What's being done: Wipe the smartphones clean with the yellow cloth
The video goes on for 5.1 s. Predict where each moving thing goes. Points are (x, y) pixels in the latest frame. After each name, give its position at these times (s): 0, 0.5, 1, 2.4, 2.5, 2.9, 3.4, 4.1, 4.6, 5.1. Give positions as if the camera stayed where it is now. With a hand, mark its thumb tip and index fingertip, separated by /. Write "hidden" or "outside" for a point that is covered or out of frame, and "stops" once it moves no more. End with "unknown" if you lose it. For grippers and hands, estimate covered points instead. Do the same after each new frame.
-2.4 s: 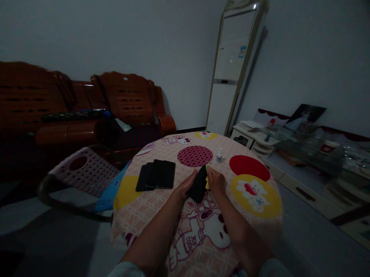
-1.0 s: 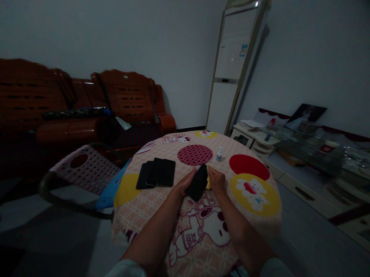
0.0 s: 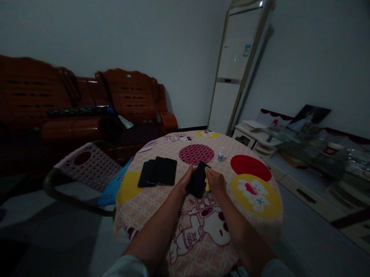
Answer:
blue-backed smartphone: (198, 180) (199, 182) (198, 178) (187, 169) (187, 169) (187, 169) (192, 170) (194, 173) (197, 175) (198, 184)
yellow cloth: (207, 182) (206, 180) (200, 184) (198, 186) (197, 187) (197, 186) (194, 186) (199, 183) (199, 183) (206, 183)
left hand: (193, 164)/(204, 169) (194, 165)/(206, 170) (191, 163)/(204, 169) (176, 162)/(191, 163) (176, 162)/(192, 163) (176, 162)/(192, 163) (181, 162)/(196, 164) (186, 163)/(198, 165) (189, 163)/(202, 166) (197, 167)/(208, 170)
right hand: (206, 171)/(204, 169) (204, 173)/(202, 168) (194, 180)/(191, 177) (193, 183)/(190, 180) (191, 184)/(188, 181) (193, 182)/(190, 179) (190, 183)/(187, 181) (195, 178)/(193, 176) (195, 178)/(192, 175) (207, 171)/(204, 167)

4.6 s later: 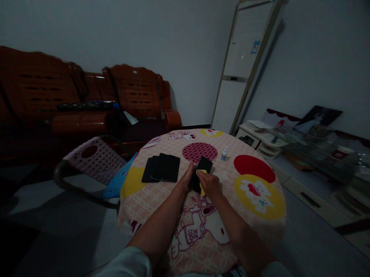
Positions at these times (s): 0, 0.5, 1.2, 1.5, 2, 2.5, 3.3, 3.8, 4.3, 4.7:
blue-backed smartphone: (200, 172) (201, 182) (200, 176) (196, 172) (193, 168) (191, 166) (195, 169) (197, 171) (195, 169) (199, 176)
yellow cloth: (202, 181) (209, 181) (211, 181) (205, 182) (198, 183) (200, 185) (205, 179) (205, 177) (201, 180) (209, 176)
left hand: (193, 160)/(205, 164) (201, 165)/(212, 168) (195, 161)/(206, 166) (188, 158)/(199, 163) (183, 159)/(196, 161) (184, 159)/(193, 162) (196, 162)/(197, 164) (201, 165)/(202, 164) (197, 163)/(198, 164) (203, 169)/(207, 167)
right hand: (198, 176)/(196, 172) (210, 169)/(208, 165) (211, 169)/(208, 167) (202, 175)/(198, 172) (193, 182)/(189, 179) (195, 178)/(192, 175) (206, 171)/(202, 166) (206, 173)/(200, 166) (201, 176)/(195, 170) (211, 170)/(206, 164)

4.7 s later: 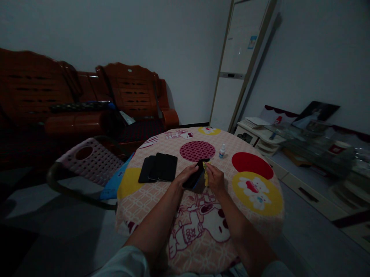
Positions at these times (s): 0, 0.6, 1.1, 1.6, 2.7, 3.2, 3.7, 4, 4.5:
blue-backed smartphone: (195, 175) (196, 174) (192, 168) (197, 176) (199, 181) (200, 184) (200, 185) (199, 181) (194, 173)
yellow cloth: (206, 175) (205, 174) (196, 180) (212, 174) (220, 176) (219, 179) (219, 179) (220, 176) (204, 181)
left hand: (199, 168)/(203, 166) (200, 168)/(204, 165) (194, 163)/(195, 164) (202, 172)/(203, 174) (202, 178)/(206, 177) (203, 181)/(209, 180) (203, 181)/(209, 181) (202, 177)/(207, 176) (197, 165)/(199, 170)
right hand: (208, 169)/(202, 163) (207, 169)/(203, 163) (197, 176)/(191, 171) (213, 166)/(210, 161) (218, 168)/(214, 165) (215, 169)/(212, 166) (214, 169)/(211, 167) (217, 167)/(213, 165) (201, 175)/(197, 172)

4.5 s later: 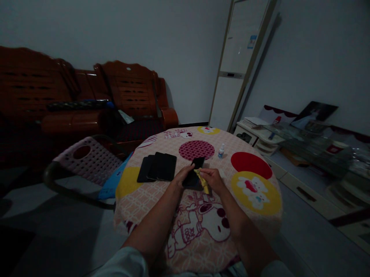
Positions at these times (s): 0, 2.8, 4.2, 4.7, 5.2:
blue-backed smartphone: (193, 172) hidden (186, 166) stops
yellow cloth: (203, 181) (202, 177) (187, 180) (188, 179) (192, 174)
right hand: (200, 174)/(196, 172) (202, 171)/(197, 165) (189, 184)/(183, 182) (191, 183)/(184, 181) (192, 180)/(187, 177)

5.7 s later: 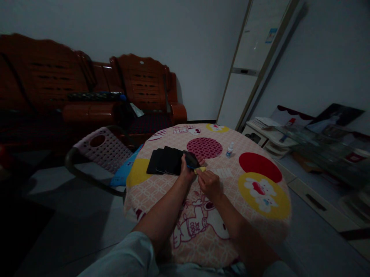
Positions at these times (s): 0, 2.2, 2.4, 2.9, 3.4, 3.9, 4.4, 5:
blue-backed smartphone: (191, 161) (192, 161) (197, 160) (201, 161) (204, 165) (207, 171) (207, 172) (207, 175)
yellow cloth: (200, 170) (204, 173) (211, 177) (214, 175) (212, 175) (215, 175) stops
left hand: (184, 154)/(197, 155) (185, 153)/(197, 156) (197, 154)/(199, 157) (198, 157)/(199, 154) (199, 154)/(206, 155) (205, 159)/(213, 163) stops
right hand: (199, 176)/(194, 172) (203, 172)/(199, 168) (213, 167)/(209, 163) (216, 166)/(213, 161) (212, 168)/(207, 164) (216, 167)/(212, 163) stops

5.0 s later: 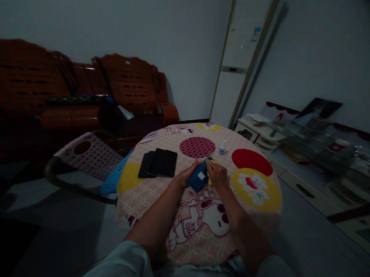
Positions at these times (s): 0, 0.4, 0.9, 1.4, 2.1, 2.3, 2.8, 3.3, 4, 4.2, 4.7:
left hand: (198, 160)/(208, 163) (199, 161)/(210, 164) (199, 161)/(210, 164) (201, 163)/(210, 164) (204, 174)/(209, 163) (204, 174)/(209, 163) (205, 174)/(209, 163) (205, 175)/(210, 163) (202, 170)/(206, 160) stops

